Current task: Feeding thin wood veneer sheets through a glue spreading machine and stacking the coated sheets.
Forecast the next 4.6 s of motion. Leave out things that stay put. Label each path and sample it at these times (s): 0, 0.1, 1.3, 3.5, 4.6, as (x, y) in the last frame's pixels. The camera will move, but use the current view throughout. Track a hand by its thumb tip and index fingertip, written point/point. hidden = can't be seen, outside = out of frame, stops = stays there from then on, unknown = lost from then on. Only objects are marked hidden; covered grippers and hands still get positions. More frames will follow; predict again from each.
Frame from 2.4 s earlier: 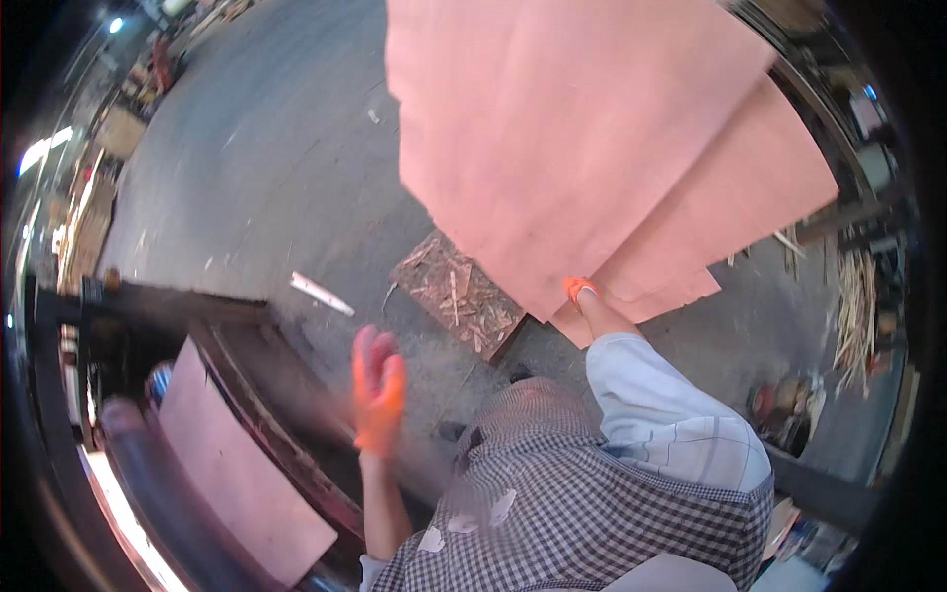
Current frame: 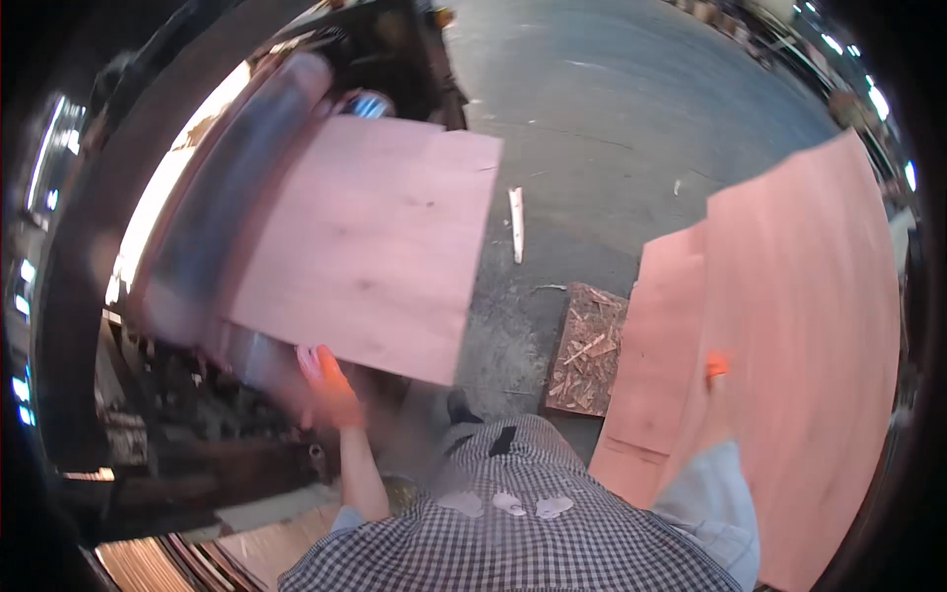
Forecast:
pink veneer sheet: (799, 355) (791, 329) (791, 329) hidden hidden
pink veneer sheet: (370, 244) (361, 267) (701, 188) (840, 388) hidden
pink veneer sheet: hidden hidden hidden (667, 220) (766, 301)
pink veneer sheet with small knots: hidden hidden hidden (366, 217) (279, 252)
left hand: (330, 352)/(310, 347) (322, 385)/(308, 386) (693, 385)/(707, 348) (767, 357)/(780, 312) (299, 376)/(298, 375)
right hand: (705, 355)/(711, 355) (635, 345)/(641, 345) (587, 396)/(591, 388) (744, 393)/(756, 387) (511, 369)/(524, 360)

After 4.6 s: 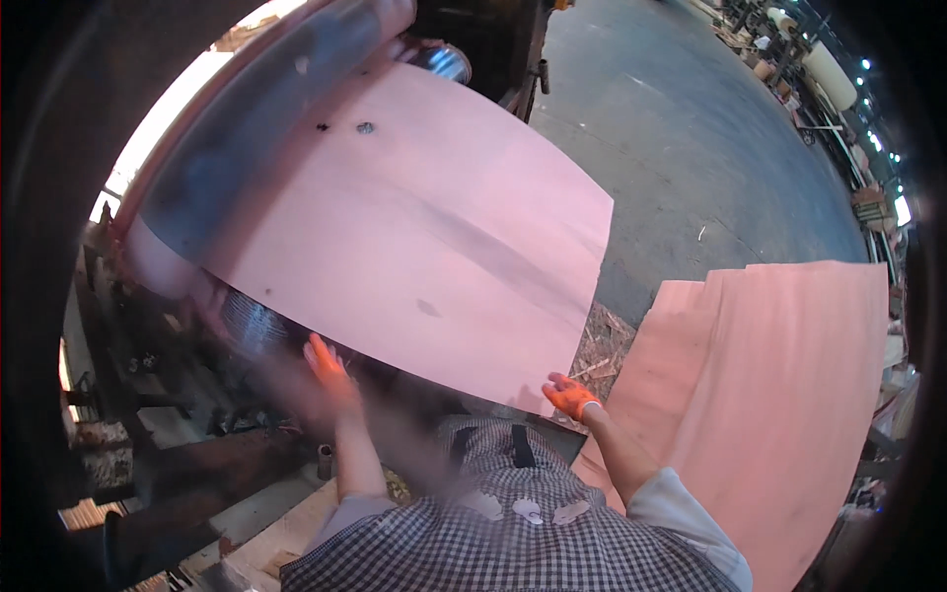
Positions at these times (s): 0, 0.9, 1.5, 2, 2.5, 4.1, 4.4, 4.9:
pink veneer sheet with small knots: (414, 237) (840, 404) (771, 436) (747, 411) (747, 411) (747, 411) (747, 411) hidden
pink veneer sheet with knot hole: hidden (659, 320) (659, 320) (413, 254) (443, 245) (763, 411) stops
pink veneer sheet with three knots: hidden hidden hidden hidden hidden (423, 249) (409, 247) (526, 185)
left hand: (319, 344)/(312, 338) (715, 409)/(724, 384) (509, 311)/(491, 280) (317, 357)/(311, 353) (398, 361)/(396, 349) (291, 327)/(274, 328) (299, 325)/(316, 314) (566, 316)/(553, 327)
right hand: (549, 388)/(557, 379) (581, 404)/(581, 403) (620, 447)/(612, 453) (548, 357)/(556, 349) (505, 410)/(521, 376) (606, 411)/(616, 407) (533, 399)/(543, 385) (533, 386)/(557, 378)

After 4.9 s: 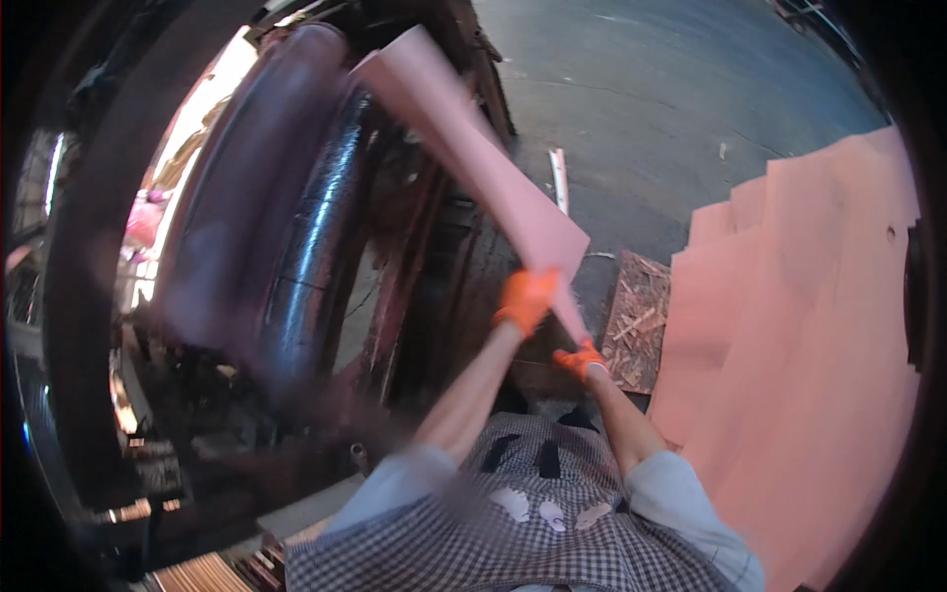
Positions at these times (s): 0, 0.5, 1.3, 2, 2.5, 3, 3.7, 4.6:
pink veneer sheet with three knots: (473, 155) (864, 363) (310, 346) stops
glue-covered scoop with yellow handle: hidden hidden hidden (266, 303) (308, 103) (286, 115) (317, 111) (246, 30)
left hand: (555, 273)/(550, 287) (785, 445)/(801, 403) (253, 357)/(224, 342) (267, 326)/(275, 335) (267, 150)/(296, 149) (270, 300)/(285, 304) (359, 329)/(354, 318) (319, 313)/(338, 334)
right hand: (561, 353)/(588, 340) (685, 423)/(676, 423) (582, 341)/(585, 347) (439, 238)/(452, 248) (297, 149)/(299, 165) (308, 131)/(314, 133) (355, 100)/(353, 100) (267, 10)/(265, 10)

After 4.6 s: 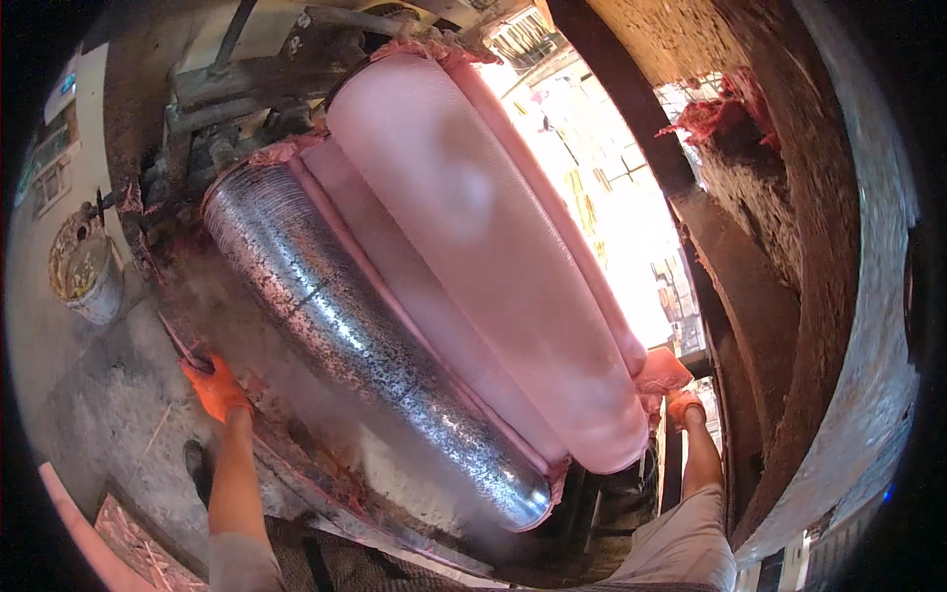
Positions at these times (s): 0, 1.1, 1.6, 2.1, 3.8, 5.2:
glue-covered scoop with yellow handle: (663, 373) (472, 327) (678, 414) (628, 302) (680, 422) (405, 414)
left hand: (211, 351)/(183, 358) (206, 363)/(181, 367) (195, 373)/(174, 377) (191, 385)/(170, 390) (190, 390)/(170, 396) (168, 407)/(160, 408)
right hand: (670, 408)/(672, 403) (551, 370)/(553, 364) (676, 468)/(682, 458) (630, 344)/(632, 340) (684, 471)/(691, 471) (471, 462)/(472, 447)

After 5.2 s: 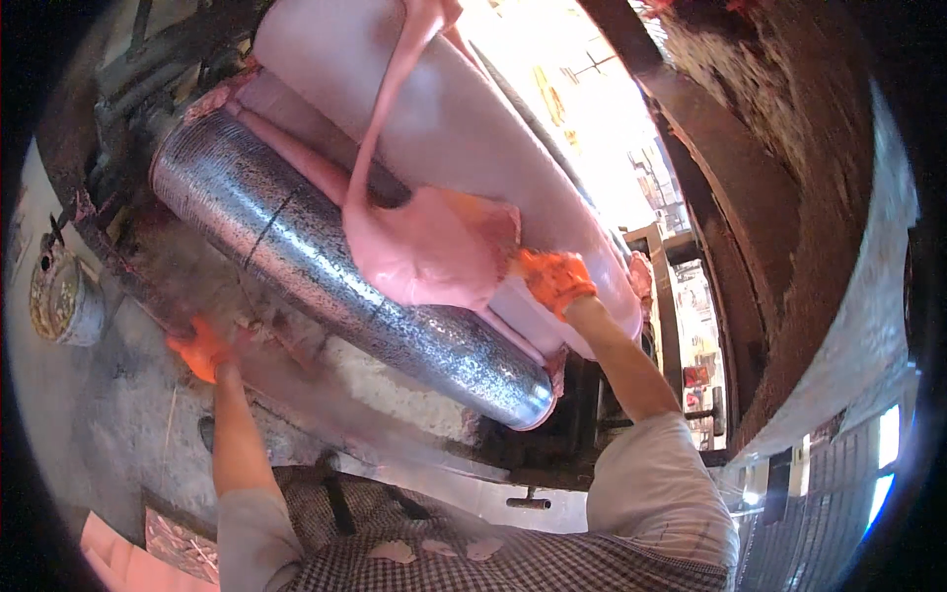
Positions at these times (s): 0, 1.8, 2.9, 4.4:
glue-covered scoop with yellow handle: (462, 244) (446, 92) (429, 364) (479, 371)
left hand: (193, 312)/(180, 324) (192, 328)/(167, 343) (116, 460)/(126, 477) (86, 455)/(92, 463)
right hand: (531, 278)/(529, 264) (517, 133)/(504, 116) (412, 425)/(417, 415) (463, 421)/(464, 418)

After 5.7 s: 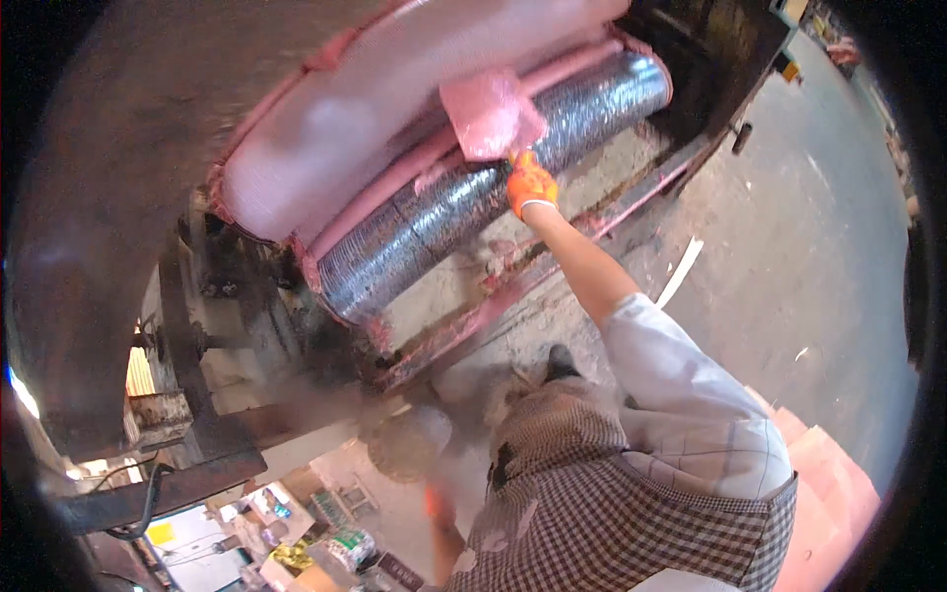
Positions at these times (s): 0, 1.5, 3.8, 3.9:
glue-covered scoop with yellow handle: (493, 118) (490, 265) hidden hidden
left hand: (430, 479)/(441, 479) (490, 350)/(497, 356) (505, 341)/(492, 356) (504, 344)/(492, 358)
right hand: (509, 180)/(513, 175) (476, 319)/(473, 302) (599, 535)/(594, 529) (596, 532)/(591, 528)

